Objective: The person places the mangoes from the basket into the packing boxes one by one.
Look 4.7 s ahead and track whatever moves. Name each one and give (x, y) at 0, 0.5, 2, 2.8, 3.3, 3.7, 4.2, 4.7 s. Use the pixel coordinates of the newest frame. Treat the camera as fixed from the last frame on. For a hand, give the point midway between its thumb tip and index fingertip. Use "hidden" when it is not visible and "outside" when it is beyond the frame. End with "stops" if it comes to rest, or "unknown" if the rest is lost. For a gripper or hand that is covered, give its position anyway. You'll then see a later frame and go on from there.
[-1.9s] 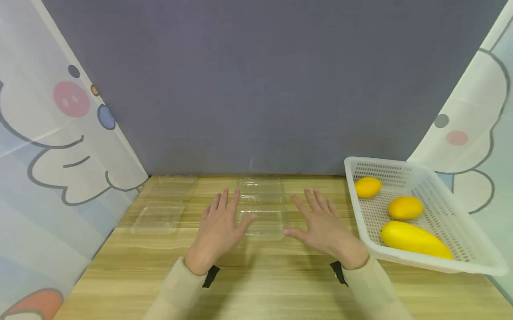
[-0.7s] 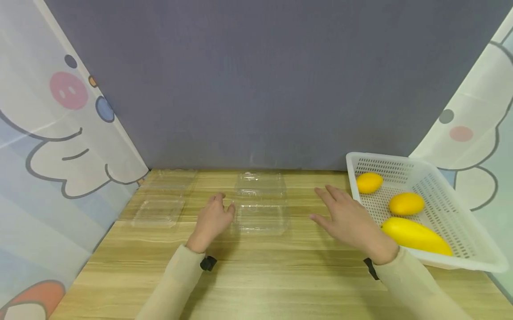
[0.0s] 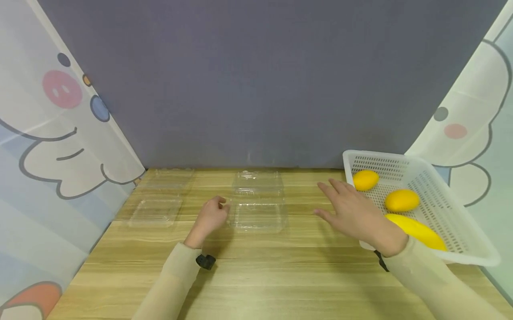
right hand: (320, 200) (336, 193) (347, 177) (358, 170) (368, 170) (377, 171) (384, 173) (391, 178)

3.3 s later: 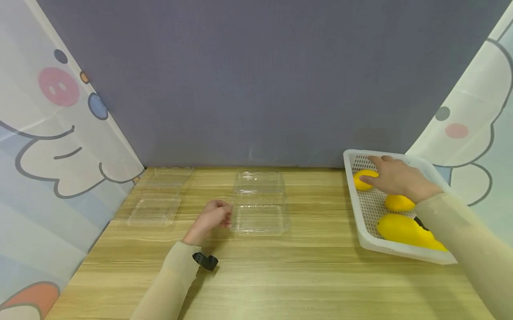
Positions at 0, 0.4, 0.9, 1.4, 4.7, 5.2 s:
right hand: (370, 170) (378, 171) (386, 173) (392, 178) unknown

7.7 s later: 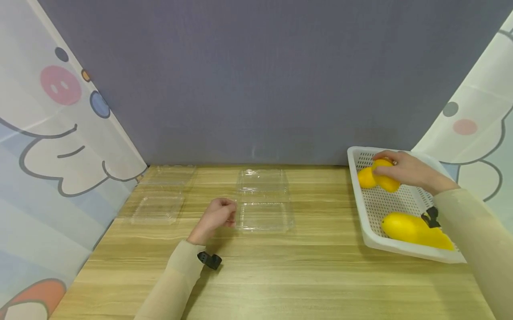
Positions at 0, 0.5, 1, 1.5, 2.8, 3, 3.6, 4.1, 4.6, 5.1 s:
small orange-yellow mango: (386, 176) (378, 175) (371, 176) (363, 177) (346, 186) (344, 186) (335, 189) (327, 191) (320, 191) (313, 192)
right hand: (379, 164) (370, 164) (363, 166) (354, 168) (335, 178) (332, 179) (323, 182) (313, 183) (307, 184) (299, 185)

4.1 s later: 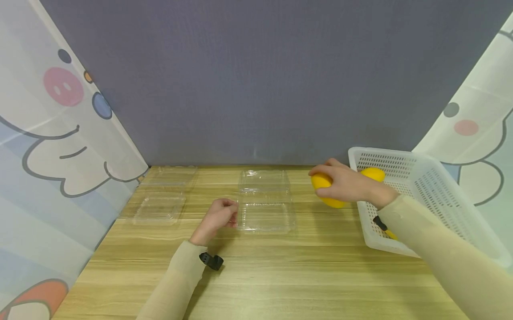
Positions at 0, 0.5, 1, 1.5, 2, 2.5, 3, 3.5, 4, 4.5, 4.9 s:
small orange-yellow mango: (329, 191) (321, 191) (315, 192) (306, 193) (297, 195) (289, 196) (284, 198) (280, 200) (276, 204) (273, 207) (271, 210)
right hand: (315, 183) (308, 185) (301, 186) (292, 187) (283, 189) (274, 191) (269, 194) (265, 196) (261, 202) (257, 204) (256, 208)

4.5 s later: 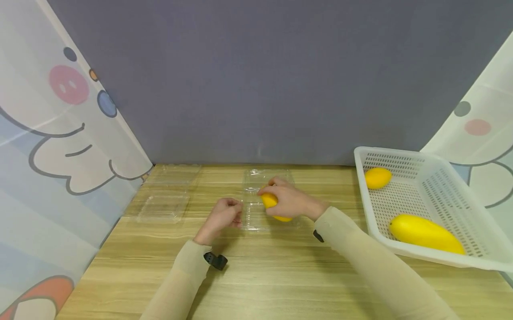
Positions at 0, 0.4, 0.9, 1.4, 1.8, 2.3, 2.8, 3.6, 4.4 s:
small orange-yellow mango: (277, 207) (275, 210) (272, 212) (269, 214) (268, 215) (263, 216) stops
right hand: (261, 204) (260, 207) (257, 213) (254, 216) (253, 219) (250, 216) (247, 214) (247, 213) (248, 204)

